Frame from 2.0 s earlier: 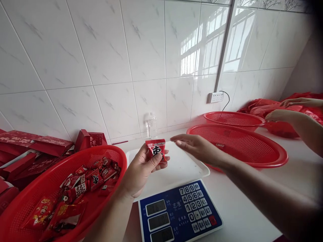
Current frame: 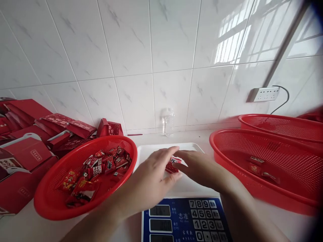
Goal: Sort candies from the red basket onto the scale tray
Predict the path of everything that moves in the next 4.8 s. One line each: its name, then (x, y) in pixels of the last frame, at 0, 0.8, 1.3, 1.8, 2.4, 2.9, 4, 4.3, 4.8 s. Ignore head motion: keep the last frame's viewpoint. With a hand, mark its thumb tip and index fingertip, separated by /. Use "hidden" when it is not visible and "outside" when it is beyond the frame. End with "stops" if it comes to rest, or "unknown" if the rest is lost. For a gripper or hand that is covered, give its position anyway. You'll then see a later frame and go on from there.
red and white candy packet: hidden (100, 171) (100, 171) (99, 174) (102, 158) (150, 153) (153, 163) stops
left hand: (179, 173)/(180, 147) (101, 179)/(99, 167) unknown
right hand: (175, 162)/(168, 161) (174, 161)/(169, 151) (176, 162)/(168, 152) (176, 163)/(168, 153) (171, 174)/(163, 160) (175, 165)/(176, 171) (169, 175)/(156, 155) (169, 174)/(156, 155) (173, 169)/(163, 150)

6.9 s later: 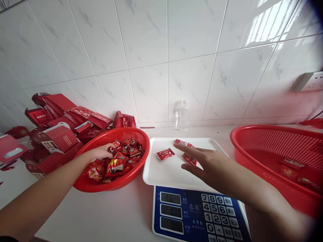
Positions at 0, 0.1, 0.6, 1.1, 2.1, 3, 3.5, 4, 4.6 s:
dark red flat candy packet: (112, 151) (112, 150) (130, 138) (184, 167) stops
small red candy packet: hidden hidden (132, 136) (169, 145) (178, 153) hidden hidden hidden (177, 152)
left hand: (112, 157)/(116, 150) (112, 157)/(116, 149) (134, 144)/(135, 135) (177, 152)/(179, 142) (183, 151)/(178, 141) (207, 160)/(198, 148) (203, 170)/(197, 147) (208, 162)/(202, 148) (162, 131)/(159, 133)
right hand: (185, 163)/(174, 143) (185, 163)/(174, 143) (190, 157)/(180, 141) (199, 152)/(189, 138) (197, 150)/(187, 141) (201, 147)/(194, 140) (203, 146)/(195, 137) stops

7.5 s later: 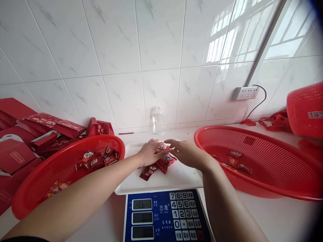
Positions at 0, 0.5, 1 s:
left hand: (170, 151)/(168, 148) (171, 160)/(169, 151) (166, 168)/(165, 146)
right hand: (171, 149)/(164, 144) (171, 148)/(166, 141) (170, 156)/(160, 145)

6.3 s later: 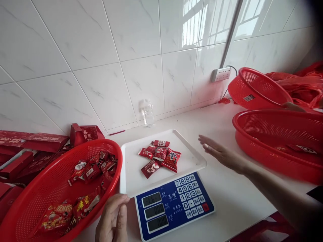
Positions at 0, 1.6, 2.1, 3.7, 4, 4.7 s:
left hand: (121, 205)/(125, 196) (122, 198)/(122, 187) (122, 198)/(122, 187) (121, 202)/(123, 190) unknown
right hand: (203, 144)/(199, 136) (206, 142)/(205, 134) (166, 171)/(156, 153) (151, 154)/(145, 147) (157, 148)/(153, 147) (192, 130)/(190, 126)

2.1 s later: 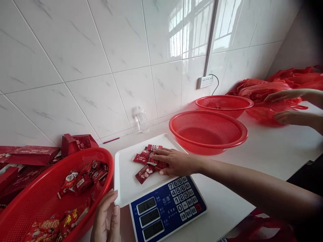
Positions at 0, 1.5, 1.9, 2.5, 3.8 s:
right hand: (159, 175)/(149, 157) (144, 159)/(139, 152) (151, 153)/(146, 152) (182, 133)/(180, 130) (171, 132)/(168, 128)

